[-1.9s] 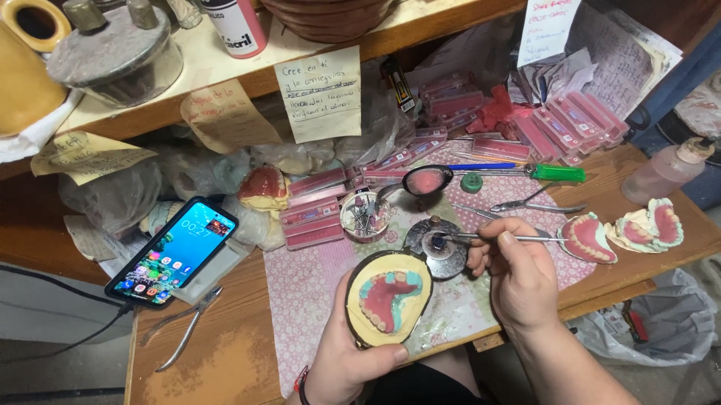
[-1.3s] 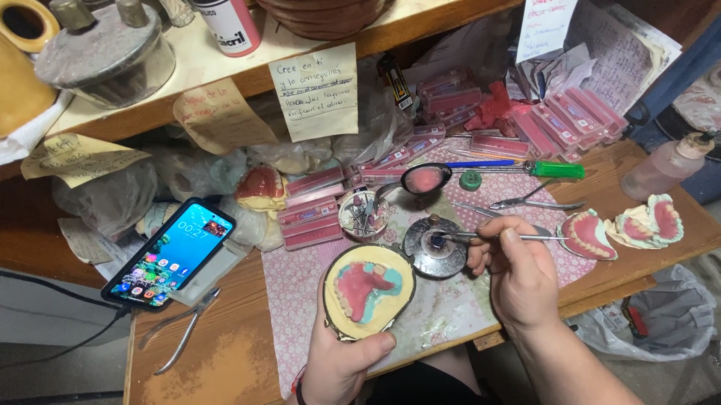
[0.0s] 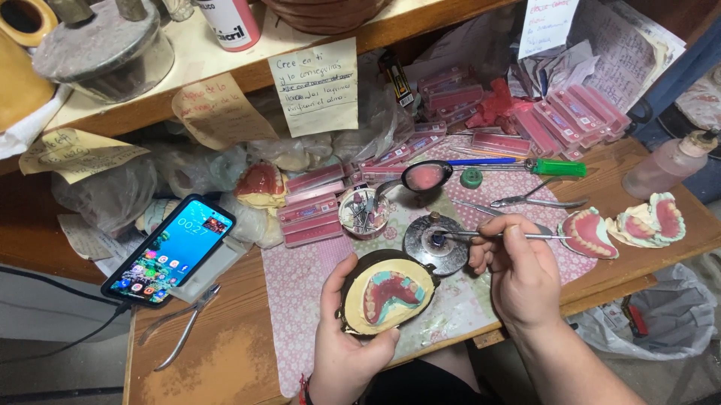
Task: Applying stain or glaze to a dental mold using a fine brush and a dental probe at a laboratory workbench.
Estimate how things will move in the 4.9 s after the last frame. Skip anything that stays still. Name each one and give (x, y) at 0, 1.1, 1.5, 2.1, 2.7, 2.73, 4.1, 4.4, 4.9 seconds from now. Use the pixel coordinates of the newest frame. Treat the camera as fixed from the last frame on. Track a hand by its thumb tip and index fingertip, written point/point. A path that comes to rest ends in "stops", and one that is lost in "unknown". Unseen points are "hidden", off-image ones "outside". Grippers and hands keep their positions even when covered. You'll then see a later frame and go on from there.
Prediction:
round dental flask with denture mold: (389, 294) (397, 298) (400, 299) (401, 299) (401, 299) (401, 299) (400, 307) stops
thin metal dental probe: (506, 235) (508, 235) (524, 280) (507, 281) (513, 285) (513, 284) (513, 292) (515, 328) (510, 354)
left hand: (396, 331)/(355, 259) (397, 334)/(370, 262) (400, 335)/(377, 265) (399, 335)/(379, 263) (398, 335)/(380, 263) (397, 335)/(380, 263) (400, 347)/(377, 267) (400, 350)/(374, 266) (398, 352)/(369, 266)
right hand: (512, 226)/(489, 229) (511, 226)/(490, 229) (530, 274)/(503, 280) (506, 277)/(485, 283) (508, 280)/(488, 286) (509, 280)/(489, 286) (519, 290)/(495, 294) (520, 333)/(491, 323) (512, 369)/(480, 340)

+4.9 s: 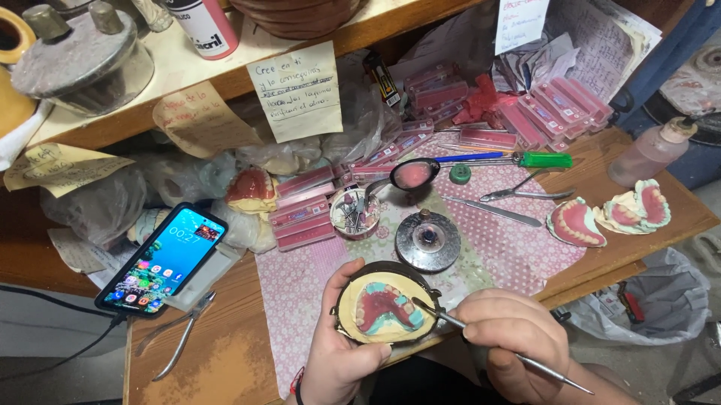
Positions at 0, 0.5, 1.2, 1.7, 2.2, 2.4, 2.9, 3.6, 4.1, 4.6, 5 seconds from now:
thin metal dental probe: (499, 345) (495, 230) (497, 232) (498, 232) (495, 274) (482, 278) (482, 279) (499, 287) (498, 291) (493, 278) (496, 278)
left hand: (391, 350)/(360, 265) (397, 341)/(350, 258) (403, 344)/(358, 262) (397, 345)/(358, 258) (397, 348)/(365, 261) (397, 349)/(366, 263) (397, 350)/(366, 261) (393, 348)/(367, 261) (392, 352)/(367, 263) (391, 355)/(370, 265) (387, 362)/(374, 267)
right hand: (501, 360)/(470, 333) (495, 220)/(471, 222) (501, 221)/(478, 224) (501, 222)/(478, 224) (508, 268)/(489, 269) (494, 275)/(474, 279) (493, 278)/(475, 278) (505, 293)/(486, 288) (500, 296)/(482, 293) (499, 282)/(482, 284) (508, 277)/(489, 281)

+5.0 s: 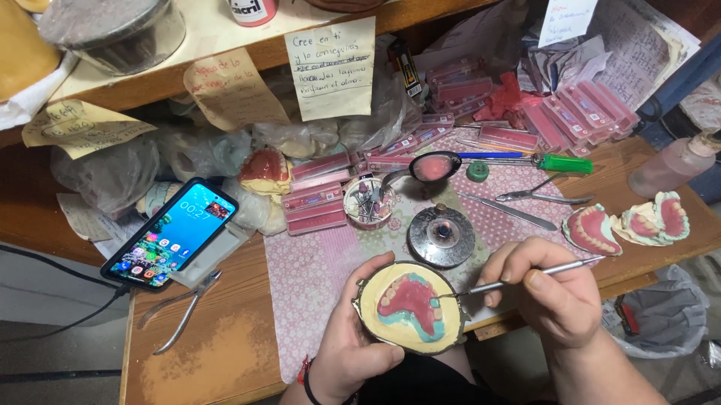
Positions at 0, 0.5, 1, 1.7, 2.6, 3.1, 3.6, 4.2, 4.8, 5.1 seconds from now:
round dental flask with denture mold: (410, 307) (411, 307) (411, 306) (410, 303) (406, 295) (410, 295) (395, 299) (404, 294) stops
thin metal dental probe: (518, 278) (519, 277) (528, 276) (529, 305) (507, 233) (509, 231) (510, 233) (512, 237) stops
left hand: (401, 354)/(391, 258) (402, 352)/(393, 259) (401, 352)/(393, 258) (408, 347)/(390, 256) (411, 342)/(379, 259) (356, 310)/(384, 251) (382, 334)/(366, 271) (421, 344)/(381, 244) (415, 338)/(385, 249) (415, 338)/(384, 249)
right hand: (531, 278)/(510, 281) (530, 277)/(510, 277) (538, 275)/(519, 277) (534, 310)/(507, 307) (515, 224)/(493, 225) (514, 221)/(490, 222) (518, 222)/(494, 224) (521, 228)/(497, 227) stops

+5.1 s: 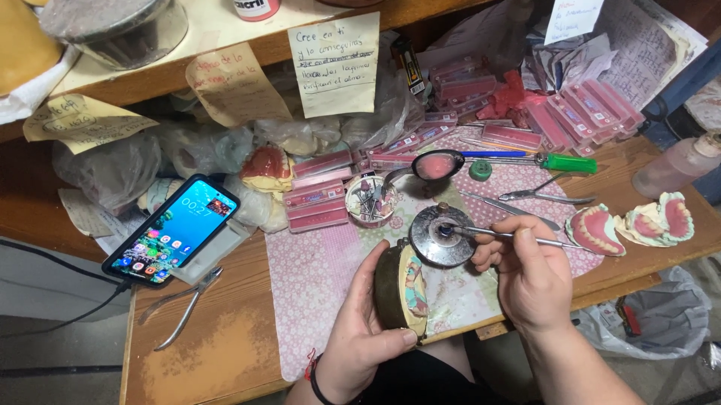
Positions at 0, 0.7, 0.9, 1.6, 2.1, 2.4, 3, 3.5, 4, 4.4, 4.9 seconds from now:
thin metal dental probe: (517, 237) (493, 304) (490, 306) (497, 306) (493, 286) (467, 291) (462, 287) (517, 253) (508, 238) (468, 305) (460, 314)
left hand: (414, 335)/(385, 246) (415, 338)/(388, 247) (414, 336)/(387, 246) (409, 338)/(387, 248) (405, 341)/(391, 252) (391, 342)/(394, 256) (389, 344)/(396, 257) (388, 342)/(388, 254) (389, 339)/(381, 252) (385, 338)/(385, 253) (381, 339)/(386, 254)
right hand: (522, 229)/(500, 227) (501, 314)/(477, 304) (495, 314)/(472, 305) (504, 315)/(481, 307) (512, 287)/(488, 286) (486, 284)/(464, 286) (481, 280)/(459, 281) (522, 243)/(498, 248) (519, 230)/(495, 230) (482, 311)/(456, 302) (472, 321)/(449, 313)

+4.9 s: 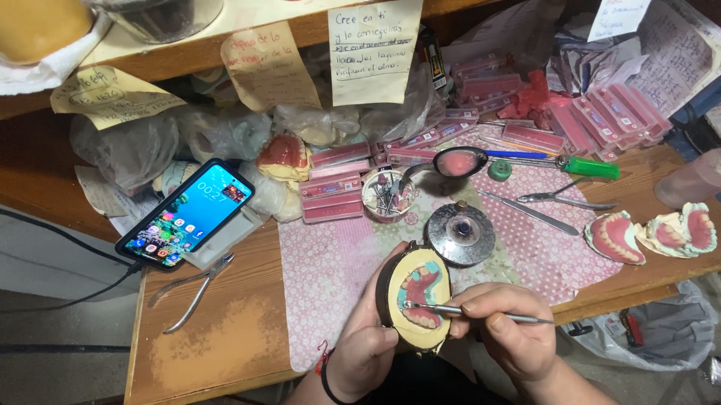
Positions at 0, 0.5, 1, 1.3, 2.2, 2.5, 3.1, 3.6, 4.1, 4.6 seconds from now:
round dental flask with denture mold: (415, 298) (414, 298) (417, 298) (421, 298) (431, 304) stops
thin metal dental probe: (479, 313) (482, 309) (499, 309) (511, 293) (559, 298) (543, 312) (509, 289) (542, 259) (542, 281) (553, 302)
left hand: (397, 334)/(403, 249) (396, 331)/(402, 248) (411, 330)/(403, 245) (418, 335)/(410, 246) (432, 341)/(421, 250) (434, 344)/(421, 252) (438, 341)/(422, 252) (435, 338)/(409, 245) (433, 342)/(414, 249) (433, 344)/(419, 251)
right hand: (491, 321)/(467, 312) (493, 319)/(468, 310) (508, 316)/(475, 315) (517, 298)/(489, 308) (557, 304)/(523, 313) (560, 385)/(543, 352) (484, 343)/(498, 329) (523, 246)/(513, 214) (526, 286)/(514, 268) (561, 308)/(526, 307)

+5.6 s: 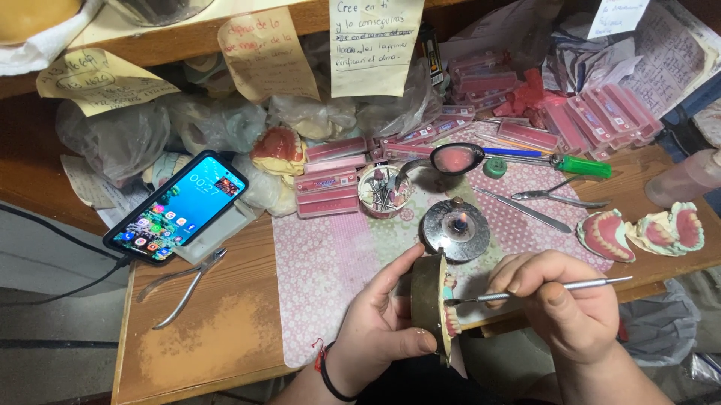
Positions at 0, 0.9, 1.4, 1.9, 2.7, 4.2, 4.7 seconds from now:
round dental flask with denture mold: (431, 306) (433, 307) (432, 307) (432, 307) (434, 307) (401, 279) (405, 283)
thin metal dental probe: (539, 289) (540, 286) (543, 285) (545, 296) (562, 301) (536, 250) (533, 249)
left hand: (432, 345)/(419, 250) (433, 345)/(419, 250) (433, 345)/(419, 251) (434, 344)/(419, 250) (435, 345)/(420, 250) (364, 277)/(388, 243) (380, 297)/(379, 250)
right hand: (547, 292)/(517, 291) (551, 288)/(520, 286) (557, 287)/(523, 284) (550, 300)/(517, 296) (566, 305)/(531, 301) (547, 244)/(525, 239) (540, 243)/(519, 235)

